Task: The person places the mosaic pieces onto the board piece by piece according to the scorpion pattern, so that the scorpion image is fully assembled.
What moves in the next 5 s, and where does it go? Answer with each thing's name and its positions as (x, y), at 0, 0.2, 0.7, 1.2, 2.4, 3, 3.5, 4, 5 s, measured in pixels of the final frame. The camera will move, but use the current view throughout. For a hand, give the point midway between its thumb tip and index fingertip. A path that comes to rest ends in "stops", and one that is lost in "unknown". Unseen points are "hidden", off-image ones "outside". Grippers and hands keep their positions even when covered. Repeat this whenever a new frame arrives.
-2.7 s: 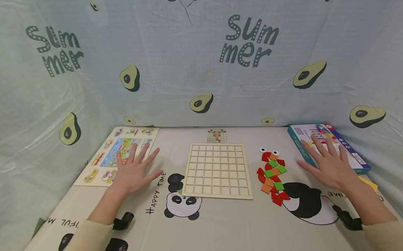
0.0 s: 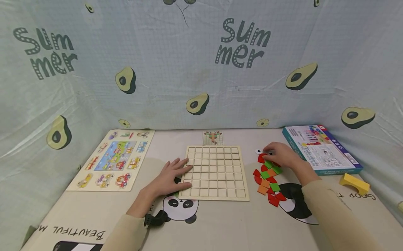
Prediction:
red quarter-circle mosaic piece: (263, 155) (262, 156) (262, 156) (257, 151) (230, 147) (228, 149) stops
right hand: (259, 154) (260, 155) (260, 156) (254, 151) (228, 148) stops

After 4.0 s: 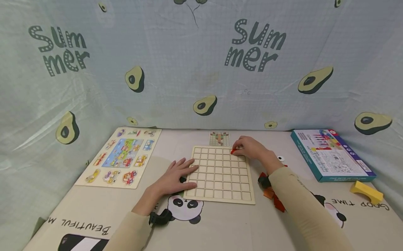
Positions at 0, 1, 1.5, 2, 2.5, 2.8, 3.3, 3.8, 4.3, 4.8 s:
right hand: (230, 152) (232, 151) (237, 147) (248, 150) (257, 155) (261, 158) (263, 161) (261, 163) stops

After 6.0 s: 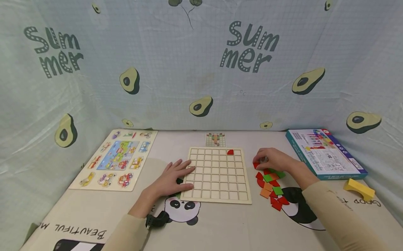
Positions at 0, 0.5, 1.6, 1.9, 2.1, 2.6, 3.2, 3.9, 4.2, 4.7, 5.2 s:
red quarter-circle mosaic piece: (256, 165) (254, 161) (237, 158) stops
right hand: (251, 166) (248, 162) (233, 159) (233, 159) (232, 159) (233, 158) (246, 155) (265, 165) (266, 168) stops

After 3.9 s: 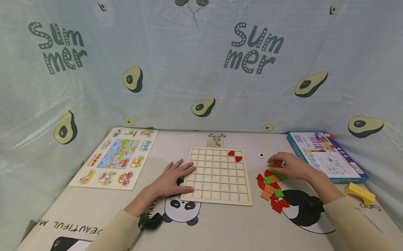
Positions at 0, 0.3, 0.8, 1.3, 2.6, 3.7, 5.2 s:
green square mosaic piece: (272, 169) (273, 169) (272, 169) (272, 169) (241, 159) (231, 159) (232, 159)
right hand: (266, 167) (266, 170) (265, 170) (266, 171) (237, 159) (227, 160) (253, 154)

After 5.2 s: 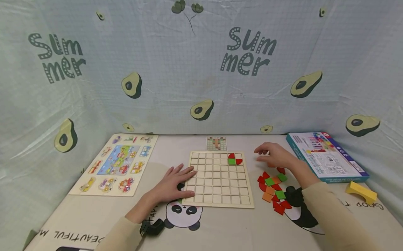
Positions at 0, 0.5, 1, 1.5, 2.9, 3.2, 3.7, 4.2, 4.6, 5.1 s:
red quarter-circle mosaic piece: (281, 170) (281, 170) (281, 170) (281, 169) (280, 170) (280, 170) (279, 165) (263, 161) (249, 158) (236, 157)
right hand: (253, 156) (264, 161) (274, 166) (276, 169) (276, 170) (276, 171) (274, 168) (259, 163) (245, 161) (233, 159)

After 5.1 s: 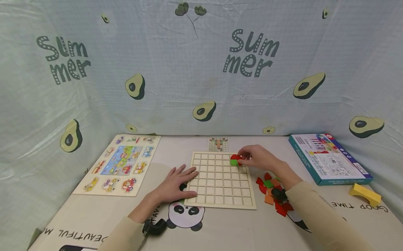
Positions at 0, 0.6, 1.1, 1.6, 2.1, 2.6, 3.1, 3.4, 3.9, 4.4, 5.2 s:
red quarter-circle mosaic piece: (238, 158) (230, 158) (227, 160) stops
right hand: (235, 160) (226, 162) (223, 164) (223, 164) (223, 164) (231, 161) (245, 162) (249, 164) (250, 168) (255, 162) (265, 157)

